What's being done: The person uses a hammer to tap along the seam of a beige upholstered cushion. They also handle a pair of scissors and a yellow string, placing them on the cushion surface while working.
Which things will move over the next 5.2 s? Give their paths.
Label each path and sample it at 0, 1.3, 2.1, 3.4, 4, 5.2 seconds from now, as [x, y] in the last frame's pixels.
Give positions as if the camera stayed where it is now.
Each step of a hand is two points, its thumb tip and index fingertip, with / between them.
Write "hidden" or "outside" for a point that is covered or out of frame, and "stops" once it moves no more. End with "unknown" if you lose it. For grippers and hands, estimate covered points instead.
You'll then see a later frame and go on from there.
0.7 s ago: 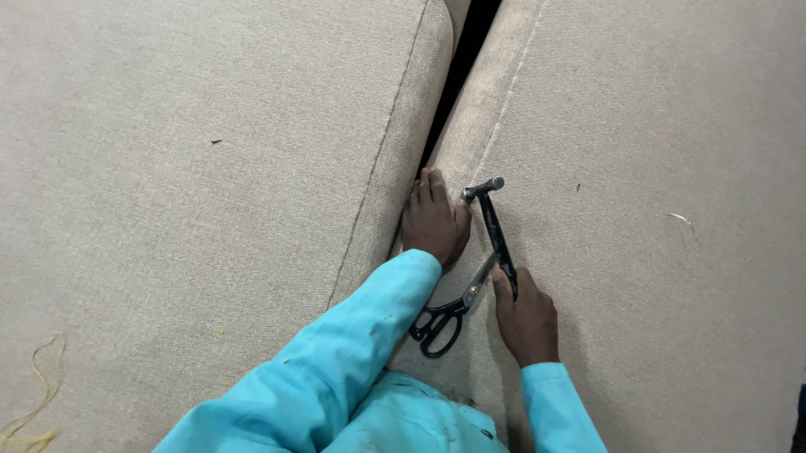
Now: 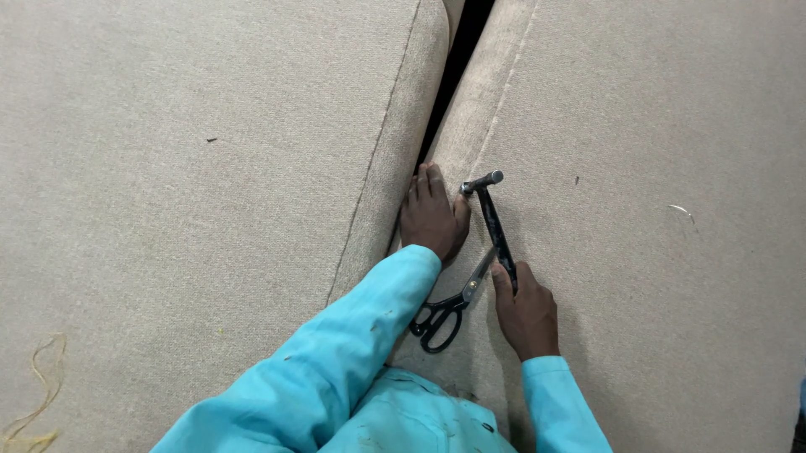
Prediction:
black-handled metal hammer: [492, 225] [549, 183] [510, 183] [508, 151] [529, 114] [594, 62]
left hand: [460, 197]/[433, 164] [460, 196]/[431, 163] [466, 168]/[434, 139] [456, 174]/[425, 142] [458, 170]/[429, 141] [458, 177]/[427, 146]
right hand: [497, 258]/[506, 288] [543, 227]/[545, 253] [519, 220]/[532, 249] [511, 187]/[519, 212] [529, 150]/[538, 184] [556, 122]/[547, 146]

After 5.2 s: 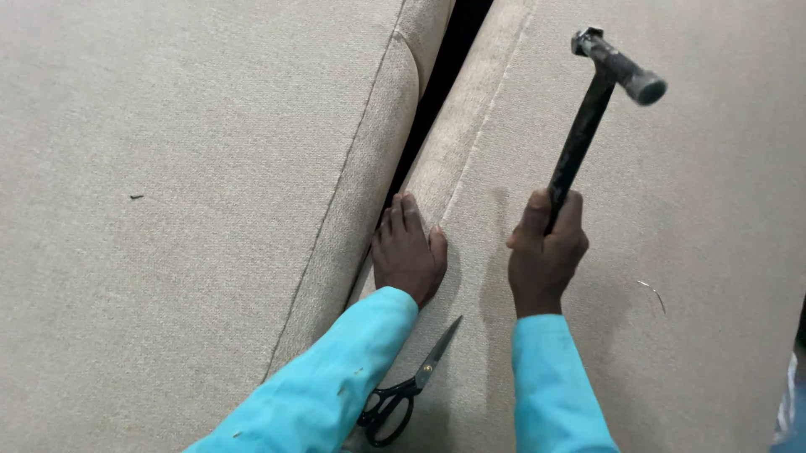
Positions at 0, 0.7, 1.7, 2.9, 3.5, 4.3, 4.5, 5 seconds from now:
black-handled metal hammer: [581, 135] [507, 152] [570, 103] [530, 114] [546, 99] [609, 35] [538, 86] [545, 71]
left hand: [437, 229]/[406, 194] [437, 227]/[406, 192] [437, 231]/[406, 195] [485, 123]/[453, 99] [483, 123]/[450, 101] [483, 123]/[450, 101] [481, 126]/[449, 105] [481, 130]/[450, 103]
right hand: [539, 192]/[530, 212] [508, 192]/[510, 214] [531, 158]/[524, 181] [526, 155]/[523, 185] [532, 145]/[532, 173] [568, 97]/[578, 96] [532, 131]/[536, 140] [540, 118]/[544, 121]

